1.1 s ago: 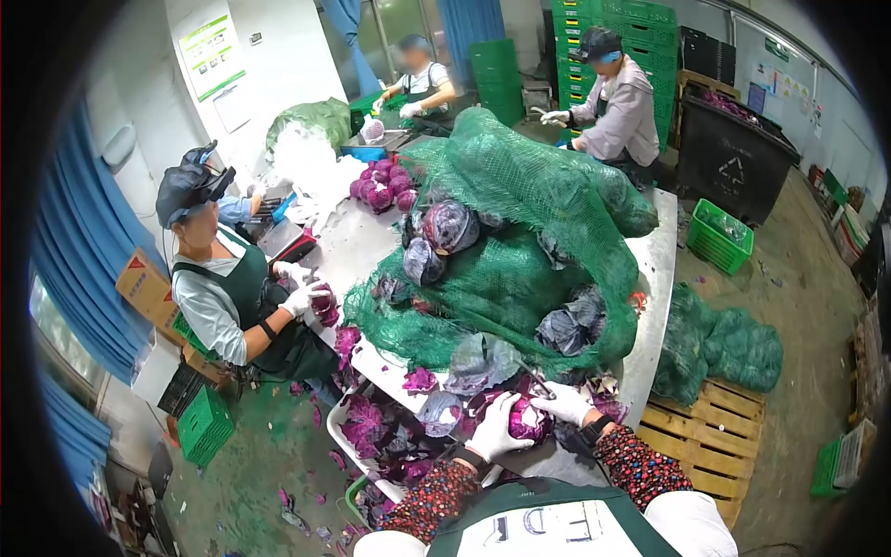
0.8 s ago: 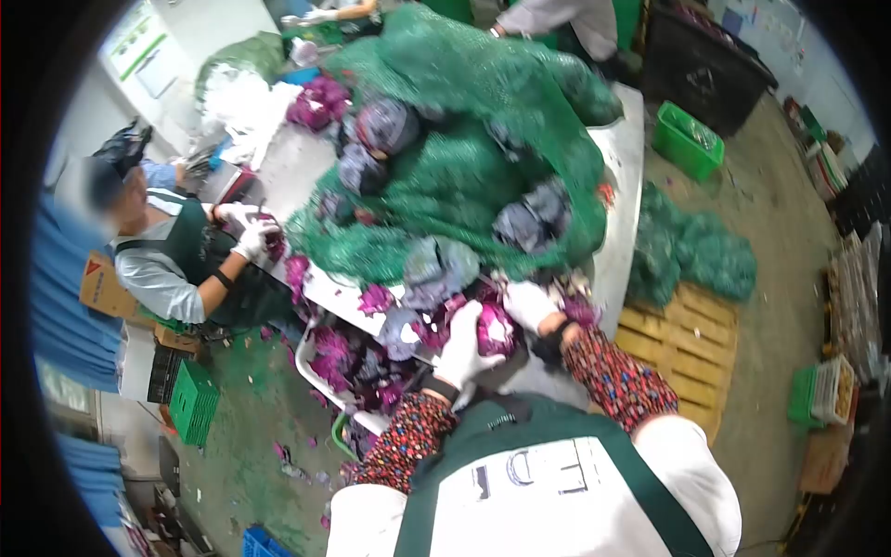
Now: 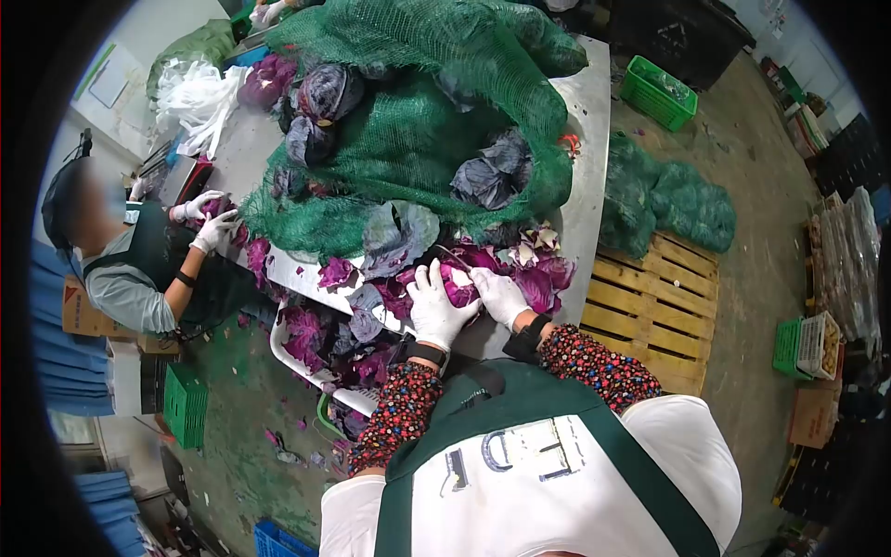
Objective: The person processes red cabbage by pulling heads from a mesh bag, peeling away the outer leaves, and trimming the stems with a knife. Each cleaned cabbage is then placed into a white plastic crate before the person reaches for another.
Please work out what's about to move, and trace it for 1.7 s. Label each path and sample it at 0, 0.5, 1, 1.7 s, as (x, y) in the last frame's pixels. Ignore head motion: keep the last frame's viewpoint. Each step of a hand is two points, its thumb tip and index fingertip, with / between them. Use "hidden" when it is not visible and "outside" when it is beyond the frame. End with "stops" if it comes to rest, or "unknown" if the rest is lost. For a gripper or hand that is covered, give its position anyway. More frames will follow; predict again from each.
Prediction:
peeled red cabbage head: (457, 285) (460, 286) (453, 296) (429, 301)
small knife: (455, 259) hidden hidden (419, 272)
left hand: (473, 302)/(434, 260) (479, 304)/(437, 264) (474, 323)/(421, 293) (437, 327)/(414, 272)
right hand: (473, 272)/(473, 271) (475, 267)/(476, 262) (471, 270)/(469, 265) (422, 299)/(430, 267)

